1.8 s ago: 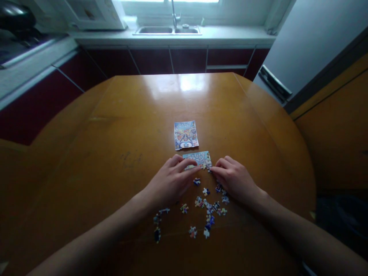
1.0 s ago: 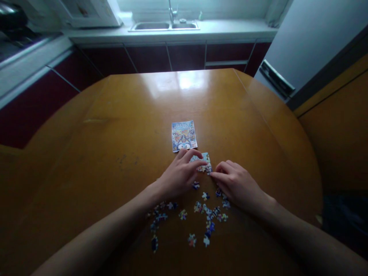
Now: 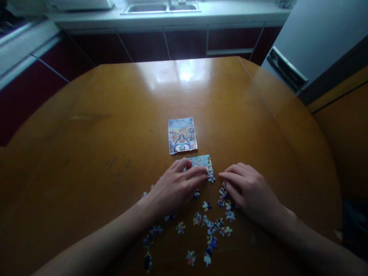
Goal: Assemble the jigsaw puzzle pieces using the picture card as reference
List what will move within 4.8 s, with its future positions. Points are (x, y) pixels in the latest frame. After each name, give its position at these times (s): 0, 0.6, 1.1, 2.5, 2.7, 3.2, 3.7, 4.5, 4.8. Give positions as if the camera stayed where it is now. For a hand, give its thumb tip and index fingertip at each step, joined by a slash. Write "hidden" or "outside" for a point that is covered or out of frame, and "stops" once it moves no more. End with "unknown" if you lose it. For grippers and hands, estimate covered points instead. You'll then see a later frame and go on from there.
right hand: (224, 182)/(218, 181) (219, 190)/(213, 188) (221, 188)/(214, 186) (220, 188)/(215, 189) (226, 178)/(220, 177) (226, 177)/(220, 176) (220, 188)/(213, 187) stops

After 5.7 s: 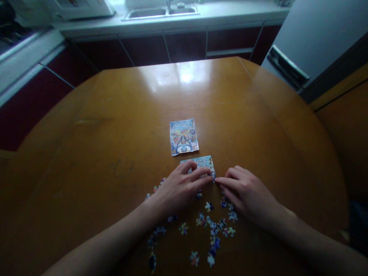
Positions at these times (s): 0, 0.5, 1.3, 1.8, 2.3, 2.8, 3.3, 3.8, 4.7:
left hand: (201, 186)/(213, 179) (200, 185)/(213, 178) (202, 183)/(214, 178) (201, 178)/(213, 178) (200, 182)/(214, 181) (198, 182)/(215, 177) (184, 173)/(198, 174) (154, 184)/(163, 181) (160, 190)/(164, 183)
right hand: (223, 187)/(216, 185) (223, 187)/(215, 185) (223, 187)/(216, 186) (223, 187)/(215, 185) (223, 186)/(215, 185) (226, 181)/(217, 184) (245, 154)/(237, 155) (247, 150)/(238, 149) (240, 158)/(232, 158)

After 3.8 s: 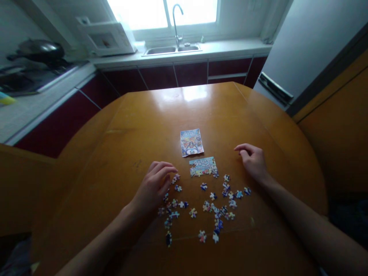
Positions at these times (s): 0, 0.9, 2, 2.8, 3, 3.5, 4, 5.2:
pink and blue puzzle piece: (177, 178) (177, 177) (185, 188) stops
left hand: (171, 175)/(178, 173) (174, 182)/(177, 177) (174, 180)/(179, 180) (171, 177)/(174, 176) (170, 180)/(171, 181) (182, 188)/(183, 183) (184, 188)/(186, 186) (172, 181)/(175, 179)
right hand: (241, 151)/(235, 151) (237, 158)/(231, 158) (225, 201)/(222, 203) (234, 163)/(231, 163) (234, 164)/(231, 163) (233, 165)/(229, 164) stops

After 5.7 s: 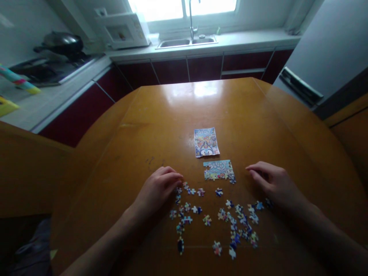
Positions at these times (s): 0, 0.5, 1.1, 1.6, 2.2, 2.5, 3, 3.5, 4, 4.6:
navy and white puzzle piece: (219, 192) (219, 192) (219, 194) (230, 205) stops
pale multicolored puzzle piece: (239, 209) (239, 209) (239, 209) (239, 209) (239, 209) (239, 209) (240, 208) (238, 205) (209, 180) (209, 182)
left hand: (181, 181)/(183, 181) (184, 184)/(187, 183) (184, 184)/(187, 185) (181, 180)/(185, 182) (176, 183)/(177, 183) (180, 188)/(182, 187) (186, 191)/(189, 191) (189, 194)/(192, 194) (189, 192)/(194, 192) (203, 193)/(210, 188)
right hand: (251, 173)/(246, 172) (248, 176)/(243, 176) (225, 210)/(218, 199) (237, 191)/(232, 192) (265, 161)/(258, 161) (276, 169)/(270, 166) (244, 208)/(241, 211) (243, 206)/(239, 210) (212, 179)/(206, 181) (216, 190)/(212, 191)

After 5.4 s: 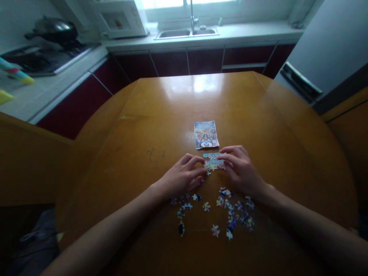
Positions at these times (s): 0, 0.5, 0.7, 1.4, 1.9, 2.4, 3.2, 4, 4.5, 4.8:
pink and blue puzzle piece: (200, 181) (200, 181) (200, 181) (200, 181) (200, 181) (200, 181) (201, 182) (205, 186) (212, 184) (212, 186)
left hand: (201, 177)/(209, 173) (202, 176)/(208, 172) (203, 176)/(209, 171) (191, 172)/(195, 169) (185, 172)/(190, 168) (181, 168)/(184, 167) (197, 184)/(200, 179) (202, 187)/(203, 188) (209, 192)/(207, 184) (209, 192)/(212, 186)
right hand: (226, 162)/(217, 161) (259, 139)/(251, 136) (260, 140)/(252, 137) (241, 150)/(236, 150) (240, 152)/(236, 151) (240, 152)/(236, 151) (239, 153)/(236, 151) (219, 184)/(214, 183) (215, 185)/(216, 181) (213, 191)/(210, 182)

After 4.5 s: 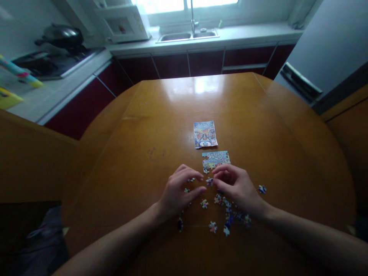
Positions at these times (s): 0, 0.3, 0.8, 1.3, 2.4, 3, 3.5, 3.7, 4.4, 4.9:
pink and blue puzzle piece: (210, 182) (209, 184) (209, 184) (207, 187) (206, 188) (206, 190) (207, 195) (207, 196) (208, 194) (196, 174)
left hand: (207, 189)/(205, 181) (207, 189)/(209, 183) (207, 190)/(208, 183) (209, 196)/(204, 190) (209, 198)/(203, 191) (210, 198)/(204, 192) (211, 204)/(203, 197) (211, 205)/(203, 199) (204, 196)/(205, 196) (192, 177)/(193, 177)
right hand: (213, 182)/(213, 179) (210, 188)/(208, 179) (209, 192)/(208, 183) (210, 192)/(209, 184) (209, 196)/(207, 189) (211, 195)/(207, 191) (212, 201)/(209, 196) (213, 203)/(209, 199) (213, 198)/(210, 195) (219, 192)/(215, 191)

